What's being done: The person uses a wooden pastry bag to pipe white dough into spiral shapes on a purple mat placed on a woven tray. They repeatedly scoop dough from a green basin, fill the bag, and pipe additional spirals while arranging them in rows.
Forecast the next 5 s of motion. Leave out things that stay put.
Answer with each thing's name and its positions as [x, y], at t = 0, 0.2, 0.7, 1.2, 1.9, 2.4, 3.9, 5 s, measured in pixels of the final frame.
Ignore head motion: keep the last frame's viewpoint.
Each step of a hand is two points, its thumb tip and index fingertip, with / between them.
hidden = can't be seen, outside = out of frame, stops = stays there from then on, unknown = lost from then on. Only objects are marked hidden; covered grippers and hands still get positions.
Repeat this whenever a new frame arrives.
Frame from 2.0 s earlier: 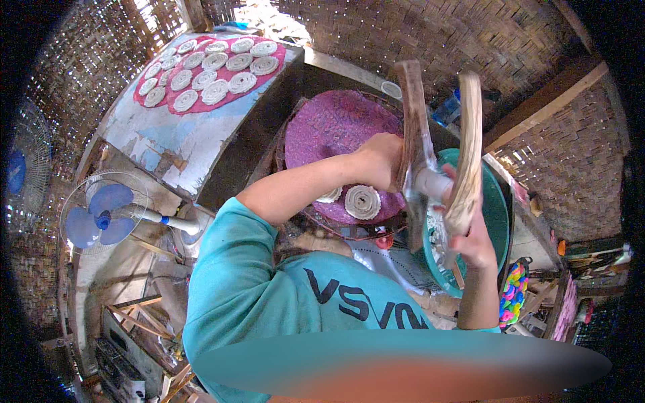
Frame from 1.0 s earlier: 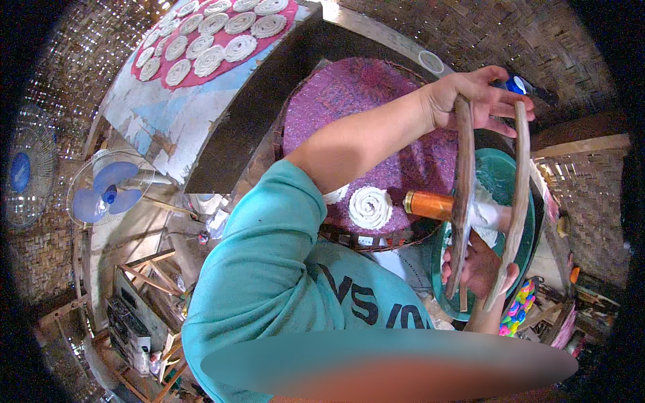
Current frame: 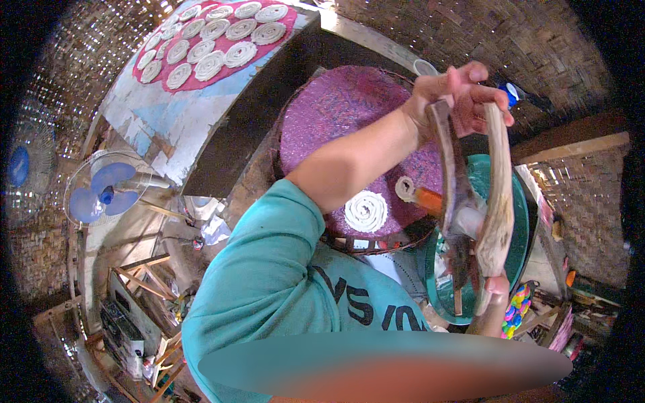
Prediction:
dough press barrel with dark wooden handle and orange tube: [451, 207] [460, 195] [472, 193] [461, 222] [455, 176] [471, 183] [405, 155] [395, 163]
white press plunger with light wooden handle: [496, 222] [504, 214] [514, 215] [497, 243] [480, 198] [497, 204] [444, 154] [435, 178]
left hand: [429, 58]/[483, 76] [442, 33]/[492, 47] [437, 10]/[482, 35] [431, 61]/[483, 83] [438, 154]/[438, 164] [417, 176]/[406, 166] outside/[360, 8] [312, 17]/[352, 36]
right hand: [486, 286]/[473, 236] [489, 287]/[484, 228] [495, 286]/[501, 219] [482, 308]/[477, 250] [470, 256]/[468, 216] [485, 254]/[476, 217] [461, 211]/[443, 197] [447, 237]/[446, 229]

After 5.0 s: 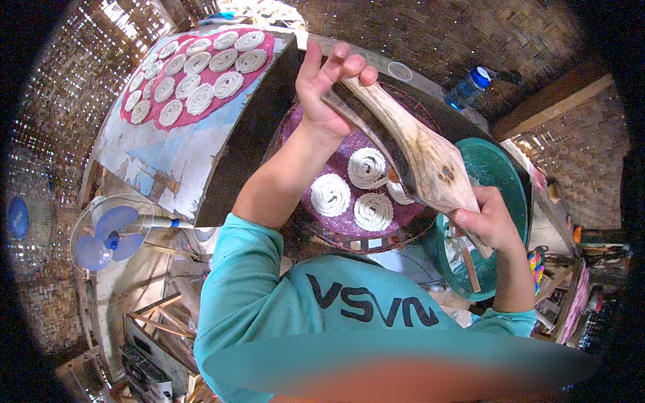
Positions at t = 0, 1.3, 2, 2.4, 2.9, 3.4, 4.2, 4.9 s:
dough press barrel with dark wooden handle and orange tube: [395, 161] [426, 152] [463, 189] [456, 272] [413, 257] [206, 169] [153, 203] [257, 204]
white press plunger with light wooden handle: [431, 166] [451, 155] [499, 192] [499, 324] [533, 302] [356, 167] [232, 169] [371, 224]
flat wooden spatula: [470, 267] [470, 267] [470, 267] [462, 259] [455, 250] [449, 244] [460, 272] [455, 271]
left hand: [299, 43]/[338, 56] [385, 158]/[378, 153] [435, 183]/[434, 172] [412, 265]/[420, 246] [436, 296]/[460, 263] [203, 181]/[227, 146] [147, 205]/[160, 157] [252, 246]/[299, 166]
right hand: [452, 216]/[449, 211] [458, 192]/[450, 193] [488, 164]/[520, 134] [506, 315]/[557, 281] [542, 316]/[553, 308] [460, 246]/[463, 238] [457, 262]/[462, 269] [462, 272]/[465, 275]

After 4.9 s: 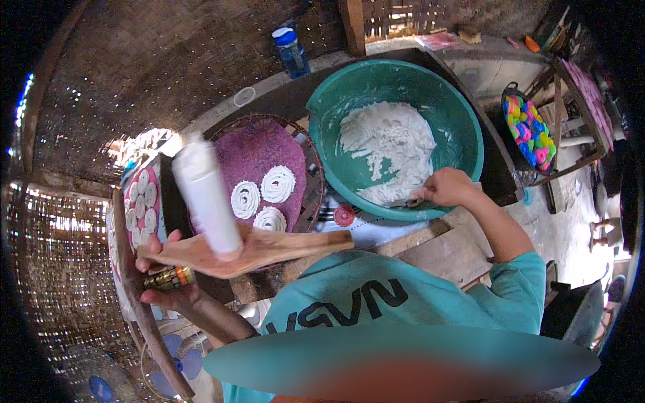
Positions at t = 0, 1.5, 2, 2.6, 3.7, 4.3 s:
dough press barrel with dark wooden handle and orange tube: [136, 287] [324, 185] [334, 187] [321, 130] [179, 196] [221, 246]
white press plunger with light wooden handle: [227, 250] [318, 234] [321, 242] [339, 185] [283, 235] [259, 267]
flat wooden spatula: [423, 196] [411, 221] [410, 198] [445, 114] hidden hidden
left hand: [145, 305]/[147, 259] [325, 193]/[317, 161] [334, 201]/[326, 174] [322, 139]/[309, 116] [222, 206]/[210, 181] [241, 267]/[227, 233]
right hand: [420, 195]/[432, 193] [470, 225]/[476, 224] [387, 224]/[370, 223] [463, 160]/[480, 157] [406, 179]/[418, 150] [259, 329]/[254, 156]

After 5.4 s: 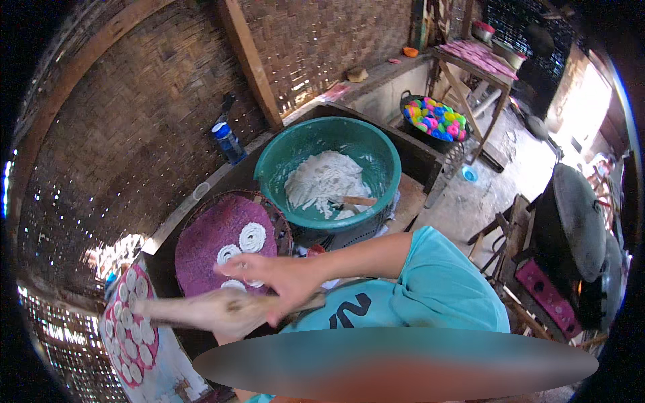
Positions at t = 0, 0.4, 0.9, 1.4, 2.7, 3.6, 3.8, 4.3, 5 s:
dough press barrel with dark wooden handle and orange tube: [257, 312] [203, 360] [209, 341] [211, 295] [201, 297] [165, 317] [177, 311] [210, 275] [206, 255]
white press plunger with light wooden handle: [224, 312] [160, 376] [176, 354] [222, 254] [191, 271] [163, 301] [178, 294] [224, 254] [218, 235]
round woven tray with purple mat: [230, 254] [229, 258] [238, 263] [236, 270] stops
left hand: [241, 308]/[221, 290] [178, 339]/[177, 332] [164, 338]/[149, 333] [138, 274]/[155, 229] [126, 312]/[123, 285] [114, 347]/[91, 311] [122, 337]/[115, 309] [223, 273]/[222, 264] [217, 281]/[225, 286]
right hand: [268, 323]/[218, 267] [274, 230]/[283, 230] [276, 241]/[283, 210] [282, 274]/[260, 294] [257, 248]/[246, 243] [231, 279]/[220, 266] [245, 273]/[235, 264] [260, 266]/[245, 255] [253, 253]/[240, 240]

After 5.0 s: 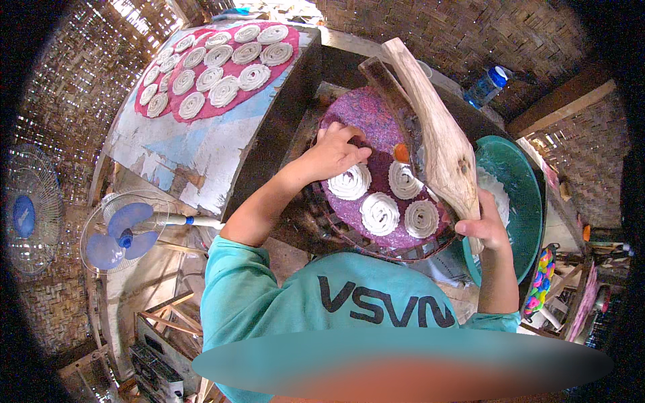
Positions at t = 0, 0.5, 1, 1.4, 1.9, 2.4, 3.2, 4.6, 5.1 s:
dough press barrel with dark wooden handle and orange tube: [411, 146] [397, 146] [395, 133] [395, 135] [402, 131] [392, 131] [411, 112] [476, 133] [480, 125]
white press plunger with light wooden handle: [448, 159] [439, 132] [415, 117] [422, 122] [439, 128] [422, 126] [440, 113] [494, 142] [499, 129]
left hand: [367, 156]/[359, 163] [298, 6]/[380, 1] [305, 37]/[344, 39] [287, 26]/[331, 31] [276, 20]/[326, 27] [265, 16]/[307, 32] outside [462, 107]/[458, 133] [463, 94]/[466, 107]
right hand: [458, 229]/[446, 185] [465, 180]/[426, 167] [437, 146]/[425, 167] [450, 165]/[434, 162] [465, 181]/[454, 167] [446, 182]/[438, 162] [467, 144]/[440, 150] [501, 170]/[488, 182] [504, 155]/[485, 168]

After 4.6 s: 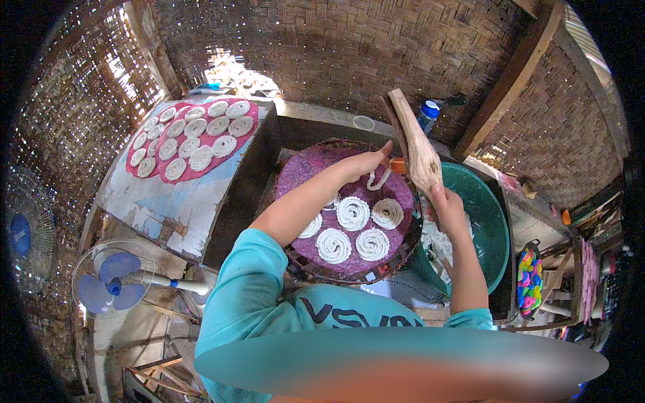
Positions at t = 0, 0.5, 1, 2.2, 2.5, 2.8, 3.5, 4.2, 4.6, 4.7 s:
dough press barrel with dark wooden handle and orange tube: [405, 161] [409, 153] [303, 177] [188, 247] [168, 246] stops
white press plunger with light wooden handle: [423, 163] [426, 151] [282, 153] [165, 247] [150, 245] [148, 242] [154, 246] stops
white dough spiral with loose strand: [331, 200] [331, 200] [331, 200] [331, 200] [331, 200] [331, 200] [331, 200] [326, 200] [349, 168] [351, 177]
left hand: [391, 144]/[397, 168] [388, 133]/[397, 144] [305, 138]/[300, 133] [198, 233]/[193, 229] [172, 230]/[179, 227] stops
right hand: [433, 183]/[429, 200] [434, 171]/[423, 189] [369, 181]/[367, 178] [377, 171]/[376, 177] [320, 245]/[325, 243] [287, 283]/[289, 278] [369, 175]/[375, 173] [328, 205]/[321, 191] [354, 161]/[355, 153] [355, 173]/[356, 165]

